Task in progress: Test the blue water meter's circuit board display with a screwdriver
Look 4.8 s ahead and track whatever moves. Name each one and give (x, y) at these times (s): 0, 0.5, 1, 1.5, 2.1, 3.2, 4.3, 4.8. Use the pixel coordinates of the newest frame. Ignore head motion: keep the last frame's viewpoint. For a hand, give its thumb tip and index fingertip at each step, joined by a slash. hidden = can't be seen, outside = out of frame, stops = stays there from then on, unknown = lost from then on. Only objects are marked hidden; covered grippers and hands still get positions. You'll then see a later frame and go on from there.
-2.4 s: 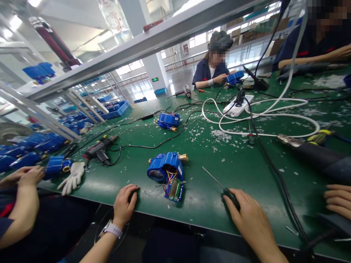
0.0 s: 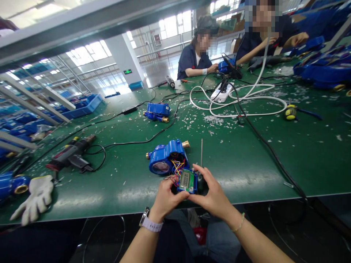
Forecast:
green-and-black screwdriver: (202, 165) (202, 165) (202, 165) (202, 165) (202, 165) (202, 165) (202, 165) (204, 205)
circuit board display module: (188, 180) (190, 179) (190, 179) (190, 178) (187, 180) (187, 180) (178, 193) (175, 188)
left hand: (190, 190)/(185, 181) (182, 183)/(185, 185) (184, 185)/(187, 182) (186, 189)/(185, 182) (175, 197)/(179, 188) (174, 198)/(177, 190) (183, 217)/(183, 179) (181, 213)/(177, 174)
right hand: (189, 192)/(193, 167) (191, 190)/(194, 165) (192, 189)/(196, 165) (191, 188)/(196, 166) (190, 189)/(193, 167) (191, 189)/(194, 168) (187, 206)/(189, 180) (216, 220)/(205, 202)

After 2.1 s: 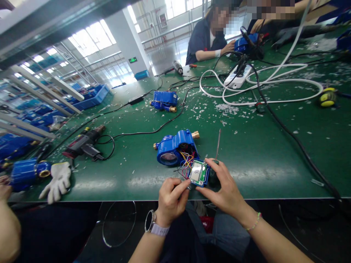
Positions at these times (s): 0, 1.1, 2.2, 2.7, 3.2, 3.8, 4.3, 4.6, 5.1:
green-and-black screwdriver: (217, 155) (217, 155) (217, 155) (220, 202) (212, 216) (202, 214) (196, 213) stops
circuit board display module: (199, 172) (198, 173) (190, 186) (185, 181) (184, 185) (180, 191) (180, 192) stops
blue water meter body with brass fittings: (177, 148) (177, 148) (177, 151) (177, 148) (177, 150) (177, 155) stops
left hand: (184, 189)/(189, 180) (183, 190)/(186, 182) (193, 210)/(193, 171) (191, 205)/(186, 166) (189, 209)/(189, 170) (186, 218)/(186, 177) (186, 219)/(189, 183) stops
right hand: (201, 182)/(205, 160) (201, 182)/(206, 160) (197, 199)/(199, 172) (231, 216)/(219, 197) (229, 233)/(210, 219) (224, 237)/(203, 222) unknown

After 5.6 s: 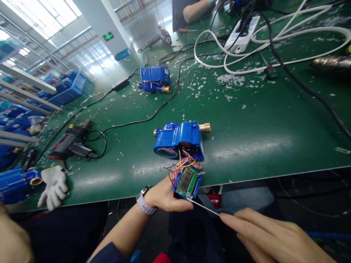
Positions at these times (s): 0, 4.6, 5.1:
green-and-black screwdriver: (220, 216) (211, 205) hidden
left hand: (195, 212)/(200, 171) (197, 205)/(204, 169) (196, 204)/(204, 168)
right hand: (256, 231)/(222, 220) (243, 230)/(211, 210) (230, 219)/(193, 190)

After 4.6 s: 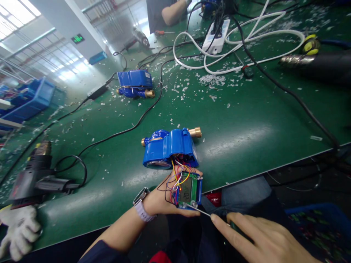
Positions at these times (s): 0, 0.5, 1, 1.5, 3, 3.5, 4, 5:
green-and-black screwdriver: (213, 217) hidden hidden hidden hidden hidden hidden (187, 192)
circuit board display module: (189, 191) (189, 191) (189, 192) (188, 192) (188, 193) (187, 193) (177, 199) (171, 194)
left hand: (198, 217)/(199, 176) (197, 217)/(200, 176) (196, 226)/(199, 178) (196, 233)/(197, 177) (195, 231)/(199, 178) (192, 229)/(196, 175) (178, 236)/(186, 174) (185, 203)/(150, 186)
right hand: (248, 239)/(213, 222) (233, 225)/(191, 203) (227, 227)/(185, 205) (220, 223)/(183, 205) (205, 253)/(177, 240) unknown

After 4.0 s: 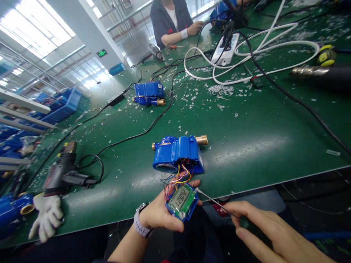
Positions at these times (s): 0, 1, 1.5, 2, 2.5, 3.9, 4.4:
green-and-black screwdriver: hidden (192, 196) (210, 201) (188, 194) (185, 192) (183, 189) (186, 187)
circuit board display module: (182, 202) (177, 197) (175, 198) (175, 198) (174, 199) (175, 198) (172, 199)
blue water meter body with brass fittings: (178, 154) (179, 154) (180, 156) (181, 160) (179, 161) (178, 161) (176, 162)
left hand: (182, 235)/(191, 179) (190, 207)/(158, 188) (182, 207)/(165, 184) (187, 213)/(163, 184) (180, 208)/(165, 183) stops

